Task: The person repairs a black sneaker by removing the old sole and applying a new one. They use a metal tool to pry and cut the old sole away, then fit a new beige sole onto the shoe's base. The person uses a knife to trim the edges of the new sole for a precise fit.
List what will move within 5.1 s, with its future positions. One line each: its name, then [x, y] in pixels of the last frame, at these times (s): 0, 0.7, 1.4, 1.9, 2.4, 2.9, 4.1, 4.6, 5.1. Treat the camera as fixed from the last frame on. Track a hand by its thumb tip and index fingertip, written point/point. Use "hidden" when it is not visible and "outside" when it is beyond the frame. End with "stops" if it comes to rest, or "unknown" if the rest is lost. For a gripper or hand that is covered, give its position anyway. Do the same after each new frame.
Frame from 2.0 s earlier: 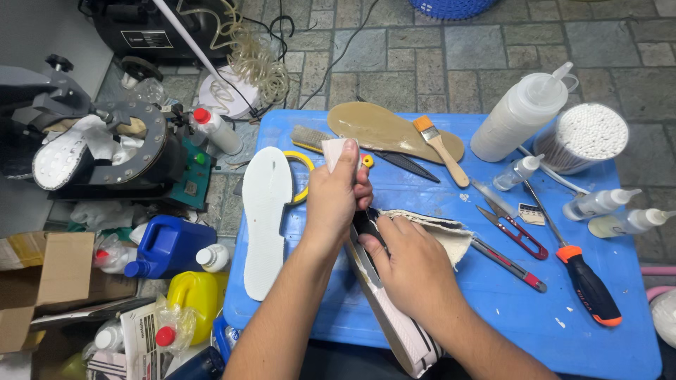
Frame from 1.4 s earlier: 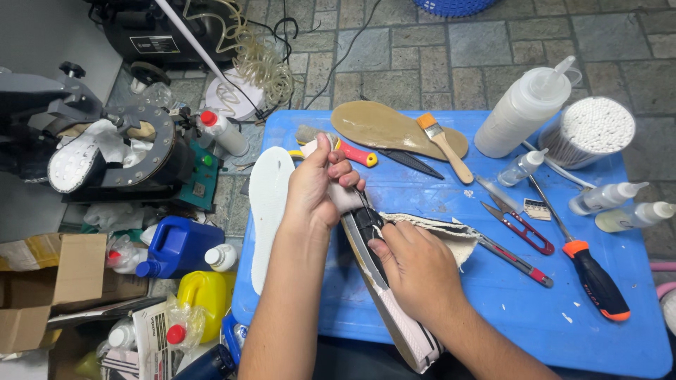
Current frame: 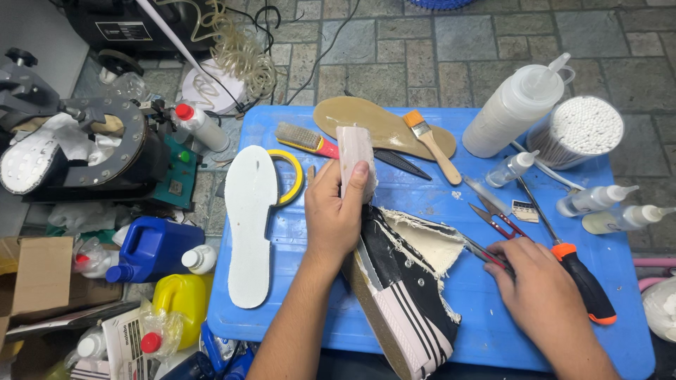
red and grey utility knife: [484, 251] [410, 222] [491, 264] stops
red thread snips: [501, 222] [496, 217] [491, 213] [497, 216] [410, 213] [401, 210] [400, 209] [404, 210] [403, 205]
left hand: [363, 167]/[361, 174] [367, 168]/[362, 179] [354, 171]/[355, 181] [355, 175]/[355, 187] [363, 176]/[357, 188] stops
right hand: [484, 269]/[495, 253] [421, 238]/[415, 219] [496, 232]/[501, 222] [494, 232]/[497, 203] [397, 231]/[389, 215] [386, 229]/[384, 222] [385, 228]/[382, 218] [387, 230]/[382, 221] [388, 220]/[387, 209]

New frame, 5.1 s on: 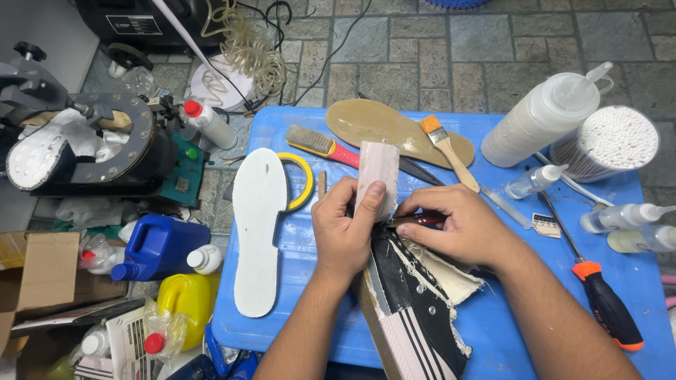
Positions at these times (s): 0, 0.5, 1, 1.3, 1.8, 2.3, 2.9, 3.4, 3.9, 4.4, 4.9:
black sneaker with pale pink rubber trim: [412, 301] [412, 301] [411, 299] [414, 299] [416, 300] [416, 300] [413, 298] [423, 306] [408, 295] [406, 288] [386, 298]
red thread snips: [420, 220] [420, 219] [425, 220] [420, 226] [422, 229] [432, 228] [447, 242] [479, 282] [517, 290] stops
left hand: [380, 185]/[376, 197] [380, 186]/[375, 197] [375, 183]/[371, 196] [382, 185]/[376, 196] [383, 185]/[376, 198] [382, 185]/[376, 198] [392, 199]/[374, 202] [390, 250]/[384, 212] [350, 247]/[357, 221] [378, 199]/[357, 211] [337, 155]/[342, 183]
right hand: [403, 234]/[402, 221] [397, 233]/[401, 224] [406, 234]/[402, 221] [403, 242]/[403, 224] [402, 243]/[400, 230] [415, 245]/[411, 223] [432, 264]/[436, 229] [463, 282]/[466, 242] [411, 343]/[380, 277] [407, 343]/[383, 285] [376, 356]/[347, 275]

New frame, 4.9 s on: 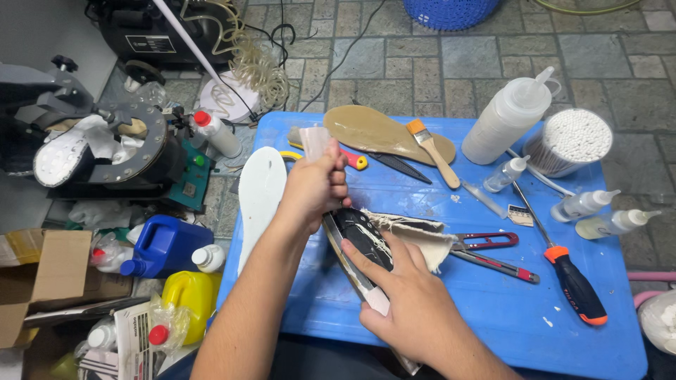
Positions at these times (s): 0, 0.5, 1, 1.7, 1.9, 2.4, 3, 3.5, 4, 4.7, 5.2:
black sneaker with pale pink rubber trim: [375, 264] [370, 252] [372, 256] [370, 260] [372, 259] [394, 272] [389, 272] [394, 269] [391, 267] [351, 269] [360, 275]
left hand: [333, 141]/[338, 166] [278, 114]/[291, 124] [352, 193]/[341, 182] [338, 174]/[331, 177] [344, 166]/[333, 176] [357, 190]/[324, 168] [374, 203]/[340, 176] [385, 207]/[350, 176] [372, 196]/[349, 192] [371, 192]/[383, 186] [382, 199]/[390, 185]
right hand: [366, 314]/[341, 242] [371, 312]/[347, 250] [371, 311]/[352, 237] [366, 295]/[381, 217] [357, 294]/[385, 219] [344, 190]/[343, 182] [361, 157]/[347, 169] [378, 130]/[364, 142] [365, 158]/[366, 160] [418, 152]/[399, 168] [386, 176]/[403, 156]

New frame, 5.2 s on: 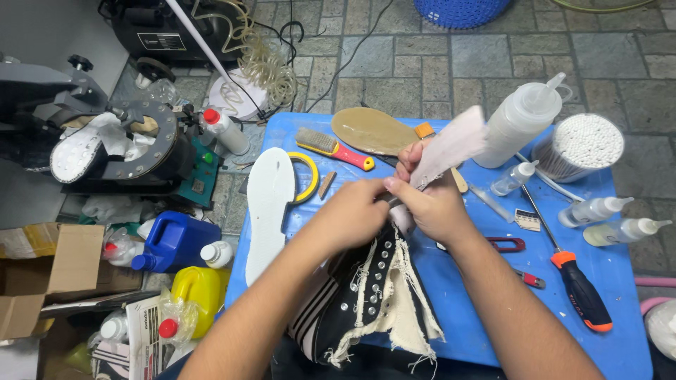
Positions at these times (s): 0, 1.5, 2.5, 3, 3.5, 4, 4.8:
black sneaker with pale pink rubber trim: [364, 280] [341, 261] [358, 257] [329, 256] [321, 253] [348, 267] [332, 252]
left hand: [388, 203]/[395, 188] [379, 209]/[363, 178] [383, 195]/[370, 164] [360, 212]/[362, 178] [369, 215]/[372, 182] [381, 209]/[365, 191] [371, 212]/[372, 184]
right hand: [392, 181]/[410, 160] [413, 108]/[406, 132] [418, 110]/[426, 151] [427, 109]/[430, 151] [423, 117]/[405, 135] [394, 222]/[384, 201] [386, 179]/[384, 169]

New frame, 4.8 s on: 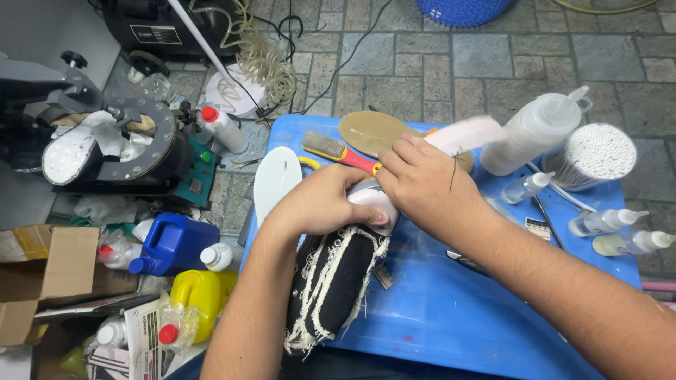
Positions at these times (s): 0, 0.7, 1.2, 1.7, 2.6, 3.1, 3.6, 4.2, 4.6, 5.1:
black sneaker with pale pink rubber trim: [338, 264] [349, 280] [322, 274] [319, 271] [312, 262] [316, 257] [290, 261] [321, 258] [335, 251] [326, 249]
left hand: [380, 223]/[380, 191] [418, 244]/[379, 205] [385, 237]/[350, 190] [380, 230]/[343, 181] [361, 214]/[337, 165] [356, 202]/[327, 171] [312, 203]/[301, 181] [306, 210]/[331, 181] [369, 258]/[345, 189] [396, 295]/[401, 223]
right hand: [396, 187]/[394, 177] [403, 196]/[408, 188] [364, 197]/[376, 185] [350, 173]/[365, 176] [346, 173]/[335, 149] [334, 176]/[343, 167] [319, 174]/[323, 179] [331, 153]/[350, 160] [424, 214]/[387, 173] [429, 240]/[408, 219]

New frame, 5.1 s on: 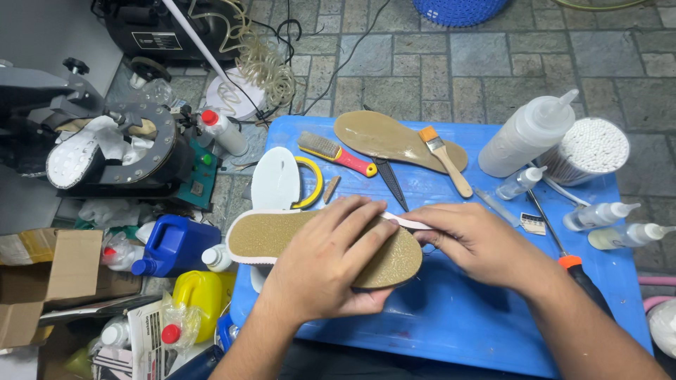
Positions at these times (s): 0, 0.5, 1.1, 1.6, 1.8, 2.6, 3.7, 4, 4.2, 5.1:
black sneaker with pale pink rubber trim: [322, 248] [332, 259] [331, 266] [332, 264] [333, 265] [338, 260] [352, 264] [353, 265] [354, 265] [360, 266]
left hand: [389, 291]/[392, 221] [424, 282]/[433, 252] [430, 288]/[432, 271] [428, 289]/[429, 277] [433, 297]/[441, 277] [438, 321]/[429, 311] [407, 259]/[357, 239] [413, 268]/[359, 243] [414, 269]/[358, 247] [420, 275]/[363, 249]
right hand: [421, 238]/[402, 218] [425, 240]/[400, 224] [416, 237]/[403, 236] [416, 240]/[407, 231] [423, 247]/[402, 235] [421, 257]/[396, 233] [428, 252]/[407, 236] [422, 256]/[407, 237] [420, 237]/[412, 239] [401, 228]/[398, 240]

